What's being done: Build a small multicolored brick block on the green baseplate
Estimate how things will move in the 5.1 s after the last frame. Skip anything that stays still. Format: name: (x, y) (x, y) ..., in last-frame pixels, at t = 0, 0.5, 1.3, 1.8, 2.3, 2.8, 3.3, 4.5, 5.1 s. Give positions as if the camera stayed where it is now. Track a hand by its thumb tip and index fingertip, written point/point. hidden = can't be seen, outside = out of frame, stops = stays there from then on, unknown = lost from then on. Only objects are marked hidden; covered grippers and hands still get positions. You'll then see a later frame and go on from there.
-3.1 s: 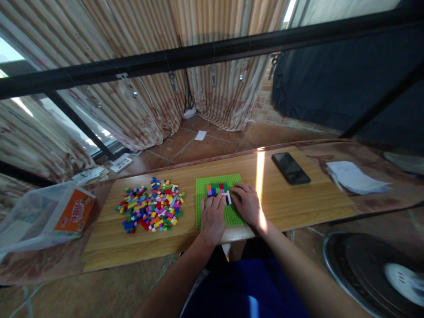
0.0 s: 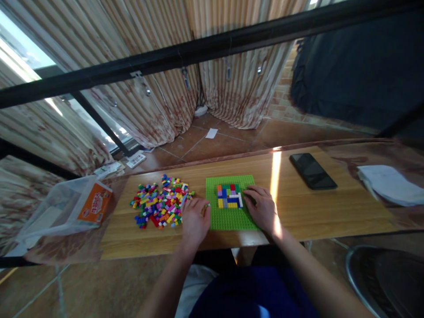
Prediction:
small lavender brick: hidden hidden hidden hidden (181, 194) (224, 189) (237, 192) stops
left hand: (208, 206)/(211, 206) (183, 210)/(187, 205) (179, 197)/(181, 195) (179, 202)/(181, 200) (181, 195)/(182, 197) (220, 195)/(226, 191) (237, 193)/(240, 193) stops

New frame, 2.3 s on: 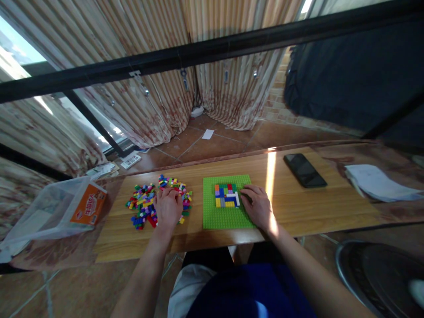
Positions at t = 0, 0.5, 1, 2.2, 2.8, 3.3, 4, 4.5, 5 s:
small lavender brick: (179, 194) (221, 189) (234, 191) (232, 193) (232, 193) (232, 192) hidden hidden hidden
left hand: (178, 196)/(180, 197) (218, 194)/(223, 190) (234, 192)/(237, 192) (234, 191)/(237, 193) (234, 191)/(237, 194) (234, 192)/(237, 196) (231, 196)/(235, 190) (232, 200)/(237, 195) (232, 201)/(237, 195)

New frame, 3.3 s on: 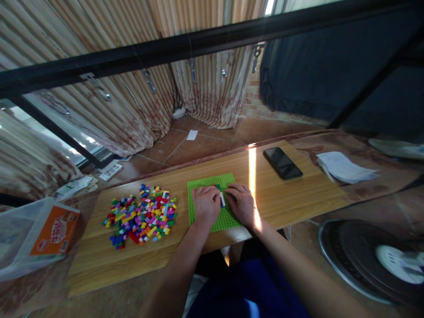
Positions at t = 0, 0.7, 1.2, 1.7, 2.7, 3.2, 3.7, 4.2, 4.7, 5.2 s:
left hand: (218, 194)/(222, 197) (216, 199)/(220, 192) (217, 202)/(222, 196) (217, 203)/(222, 197) (195, 234)/(199, 225) (199, 238)/(200, 225) (200, 239)/(199, 226) (206, 241)/(202, 227) stops
right hand: (228, 195)/(224, 192) (228, 195)/(223, 192) (228, 195)/(224, 193) (228, 196)/(223, 193) (223, 194)/(222, 189) (226, 198)/(222, 188) (224, 196)/(221, 190) (195, 200)/(195, 200) (176, 203)/(174, 204) (170, 198)/(168, 201)

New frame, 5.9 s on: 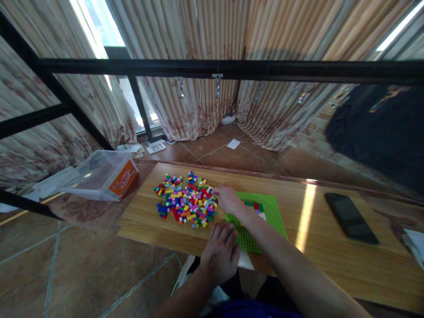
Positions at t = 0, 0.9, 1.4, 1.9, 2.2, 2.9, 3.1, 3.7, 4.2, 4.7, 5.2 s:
small white brick: (212, 193) (220, 185) (269, 212) (254, 211) (254, 212) (257, 209) (256, 209) stops
right hand: (216, 196)/(211, 197) (223, 190)/(218, 189) (268, 214)/(267, 212) (254, 213)/(251, 213) (253, 213)/(251, 213) (256, 213)/(255, 210) stops

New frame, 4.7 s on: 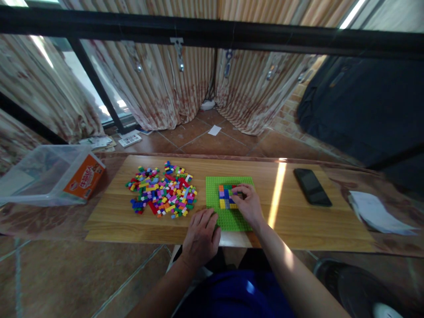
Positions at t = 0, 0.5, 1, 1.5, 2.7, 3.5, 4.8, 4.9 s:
small yellow brick: hidden hidden hidden (196, 195) (223, 211) (209, 207) hidden hidden
small pink brick: hidden hidden hidden hidden hidden (237, 220) (238, 196) (238, 196)
left hand: (219, 229)/(220, 217) (218, 229)/(220, 217) (218, 228)/(219, 217) (196, 200)/(199, 192) (226, 215)/(221, 211) (214, 210)/(213, 214) (229, 209)/(233, 198) (233, 210)/(238, 199)
right hand: (233, 195)/(232, 193) (232, 195)/(231, 193) (232, 195)/(231, 192) (261, 206)/(258, 204) (225, 215)/(222, 212) (237, 223)/(233, 216) (241, 198)/(239, 195) (241, 198)/(239, 195)

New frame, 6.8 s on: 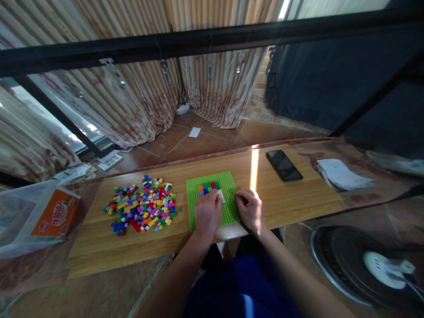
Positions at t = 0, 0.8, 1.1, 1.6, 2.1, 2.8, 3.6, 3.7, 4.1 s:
tiny yellow brick: hidden hidden hidden hidden hidden (170, 216) (217, 198) stops
left hand: (220, 200)/(220, 199) (220, 202)/(223, 202) (220, 203)/(224, 201) (218, 208)/(222, 199) (165, 228)/(167, 218) (168, 221)/(171, 218) (215, 199)/(217, 200) (216, 199)/(217, 200) (219, 200)/(217, 202)

